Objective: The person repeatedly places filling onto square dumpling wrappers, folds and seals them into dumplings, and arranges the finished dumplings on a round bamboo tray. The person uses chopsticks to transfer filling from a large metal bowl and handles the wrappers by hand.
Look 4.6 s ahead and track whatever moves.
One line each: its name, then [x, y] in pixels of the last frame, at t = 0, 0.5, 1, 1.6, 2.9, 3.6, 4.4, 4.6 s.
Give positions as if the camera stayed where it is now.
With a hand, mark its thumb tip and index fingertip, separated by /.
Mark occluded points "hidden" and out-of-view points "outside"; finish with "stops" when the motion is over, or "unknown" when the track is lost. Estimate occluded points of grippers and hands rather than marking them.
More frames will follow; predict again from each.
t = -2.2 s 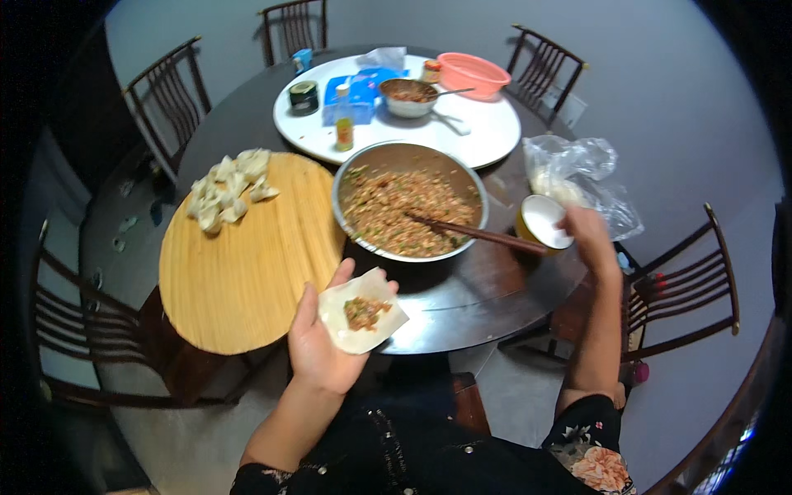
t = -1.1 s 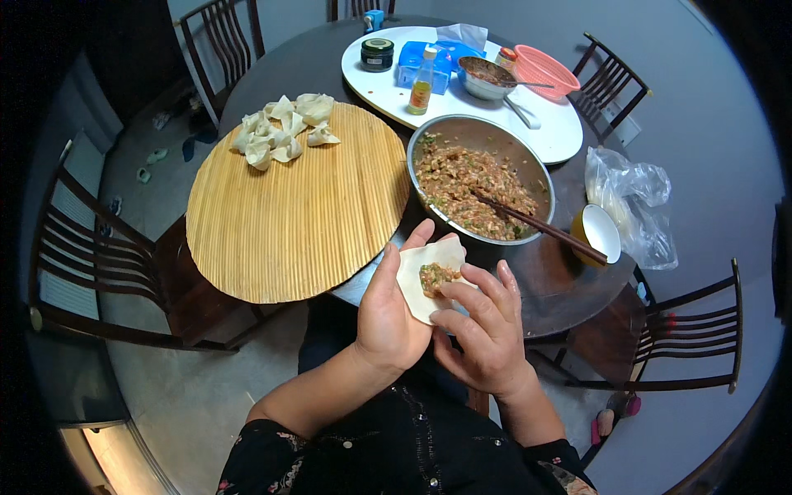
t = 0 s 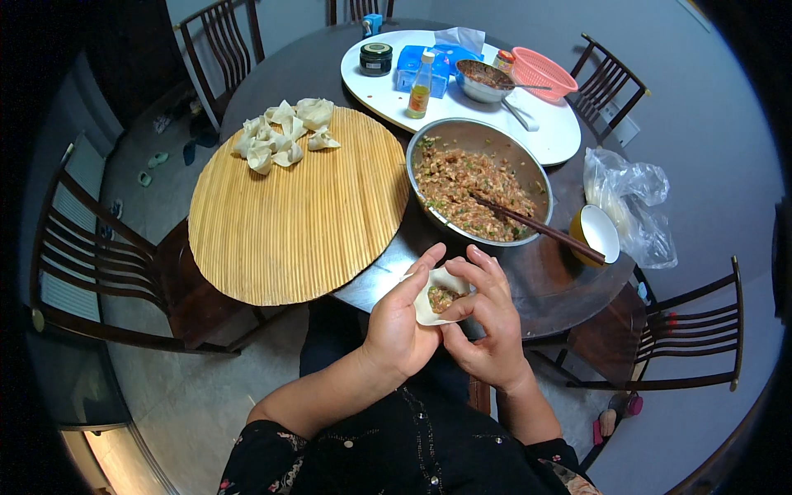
left hand: [423, 266]/[444, 247] [417, 264]/[441, 246] [406, 270]/[441, 241] [391, 282]/[440, 248] [443, 302]/[438, 297] [437, 295]/[440, 291] [450, 312]/[449, 298] [450, 314]/[449, 299]
right hand: [446, 323]/[455, 316] [448, 327]/[460, 318] [457, 301]/[469, 293] [456, 294]/[466, 289] [460, 307]/[464, 305] [459, 307]/[465, 294] [472, 314]/[488, 307] [464, 323]/[479, 313]

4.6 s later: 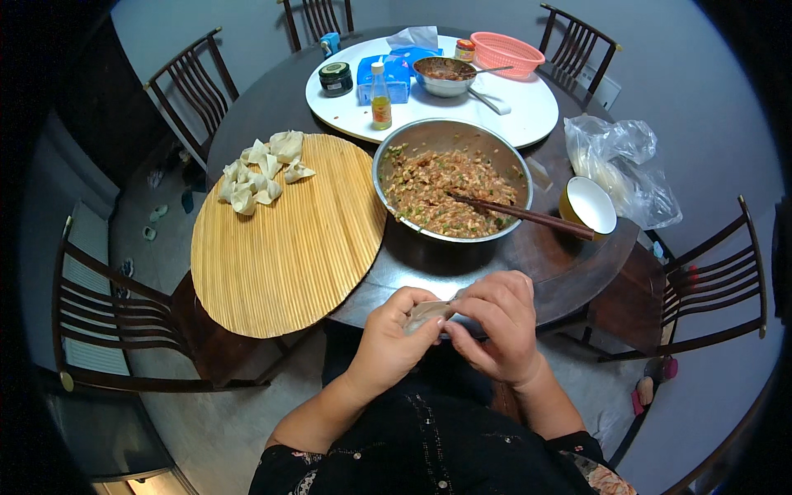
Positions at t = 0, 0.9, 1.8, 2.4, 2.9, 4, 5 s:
filled dumpling wrapper: [431, 314] [434, 315] [438, 313] [439, 314] [448, 313] [440, 312] [426, 306]
left hand: [441, 319]/[440, 303] [432, 312]/[442, 311] [443, 321]/[442, 308] [448, 324]/[444, 310] [444, 319]/[448, 309] [435, 310]/[440, 301] [418, 308]/[414, 302]
right hand: [454, 325]/[465, 314] [447, 330]/[453, 315] [455, 326]/[457, 316] [452, 325]/[453, 317] [456, 314]/[465, 279] [466, 314]/[474, 282] [493, 322]/[500, 295]

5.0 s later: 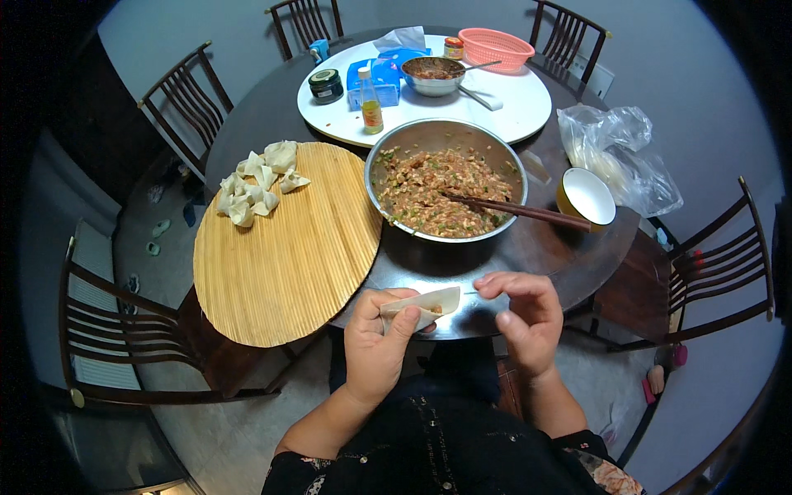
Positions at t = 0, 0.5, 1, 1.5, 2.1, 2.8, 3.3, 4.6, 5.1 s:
filled dumpling wrapper: [423, 308] [438, 326] [436, 324] [439, 321] [424, 314] [433, 315] [407, 275] stops
left hand: [415, 311]/[412, 305] [440, 321]/[436, 314] [443, 317]/[441, 317] [435, 313]/[438, 314] [417, 308]/[419, 304] [427, 302]/[426, 304] [401, 263]/[409, 257] [398, 264]/[403, 252] [395, 261]/[395, 250]
right hand: [491, 322]/[496, 294] [448, 321]/[459, 318] [457, 309]/[458, 311] [461, 303]/[463, 306] [445, 292]/[441, 297] [445, 287]/[443, 297] [437, 306]/[435, 308] [428, 286]/[439, 280] [425, 277]/[439, 267]

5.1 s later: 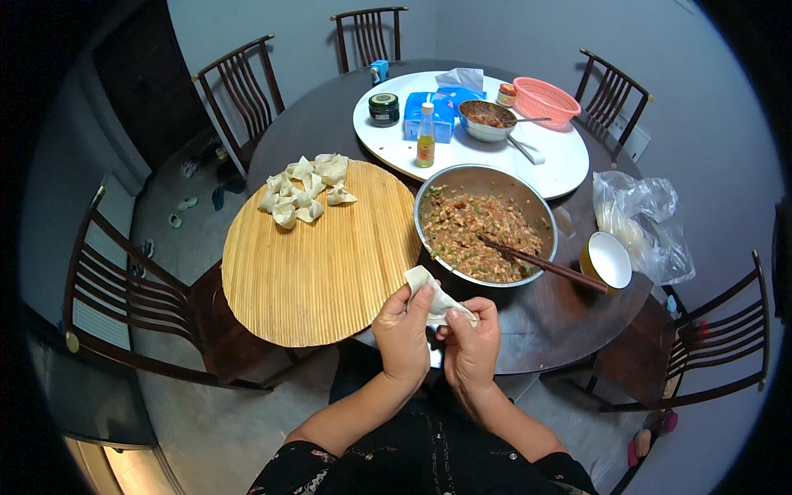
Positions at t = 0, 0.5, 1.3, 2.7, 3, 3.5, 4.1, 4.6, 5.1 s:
filled dumpling wrapper: [437, 301] [447, 317] [427, 325] [300, 226] [312, 176] [340, 176] stops
left hand: [428, 291]/[429, 281] [443, 315]/[449, 301] [435, 320]/[440, 313] [341, 214]/[344, 222] [342, 169]/[343, 186] [340, 183]/[338, 179] [315, 165]/[319, 164] [320, 184]/[325, 181] [329, 175]/[330, 174]
right hand: [453, 311]/[466, 304] [459, 318]/[462, 311] [452, 310]/[454, 304] [353, 241]/[356, 217] [359, 189]/[363, 180] [371, 190]/[374, 170] [368, 189]/[366, 177] [359, 182]/[373, 174] [369, 179]/[377, 180]

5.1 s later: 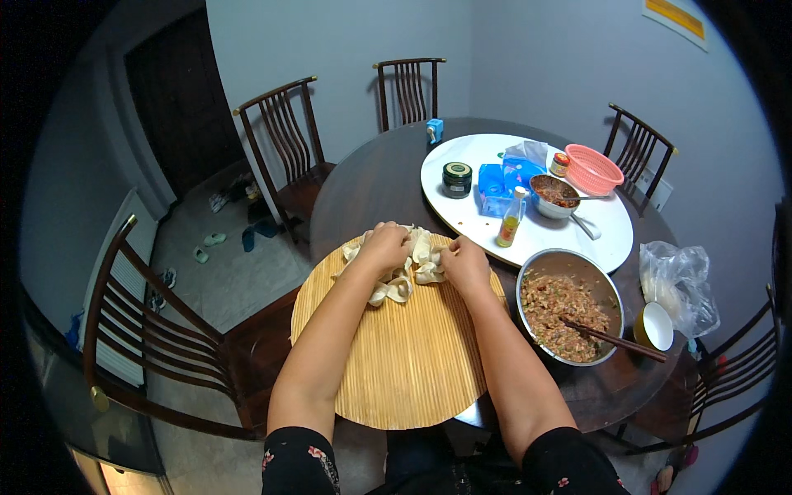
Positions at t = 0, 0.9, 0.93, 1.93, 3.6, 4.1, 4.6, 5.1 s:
stack of square dumpling wrappers: hidden hidden hidden [651, 302] [529, 396] [435, 379] [431, 379] [428, 379]
clear plastic bag: [677, 287] [687, 287] [683, 285] [658, 292] [681, 294] stops
left hand: [405, 245]/[404, 243] [420, 263]/[409, 275] [431, 273]/[419, 285] [540, 407]/[529, 407] [519, 391]/[516, 370] [433, 352]/[434, 343] [428, 356]/[433, 352] [426, 362]/[427, 349]
right hand: [448, 253]/[452, 253] [703, 311]/[700, 306] [704, 309]/[703, 304] [651, 295]/[651, 289] [545, 394]/[549, 344] [478, 380]/[469, 350] [460, 369]/[452, 344] [458, 369]/[463, 367]

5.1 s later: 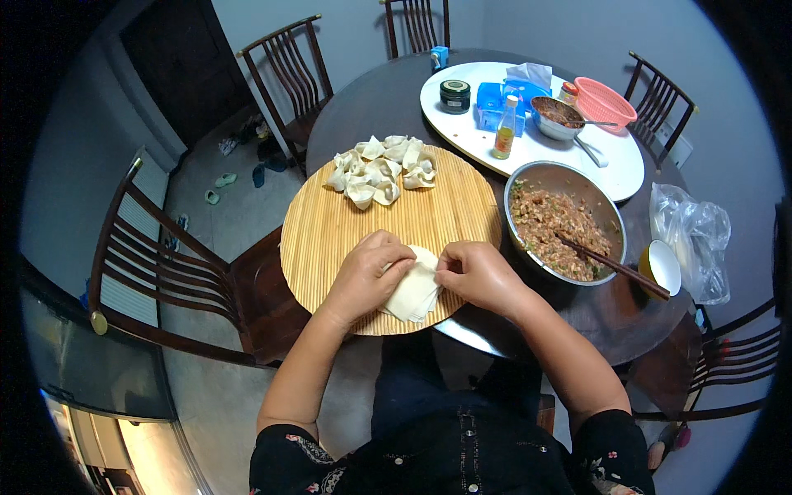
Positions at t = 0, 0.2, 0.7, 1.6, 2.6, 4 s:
single square dumpling wrapper: [412, 281] [413, 282] [418, 270] [439, 271] [384, 230] [487, 283]
left hand: [408, 267]/[410, 253] [409, 269]/[411, 259] [406, 279]/[402, 269] [407, 265]/[433, 250] [349, 232]/[380, 209] [463, 257]/[489, 254]
right hand: [441, 276]/[448, 276] [436, 280]/[441, 277] [424, 283]/[430, 284] [445, 317]/[443, 308] [431, 229]/[438, 185] [619, 265]/[605, 263]

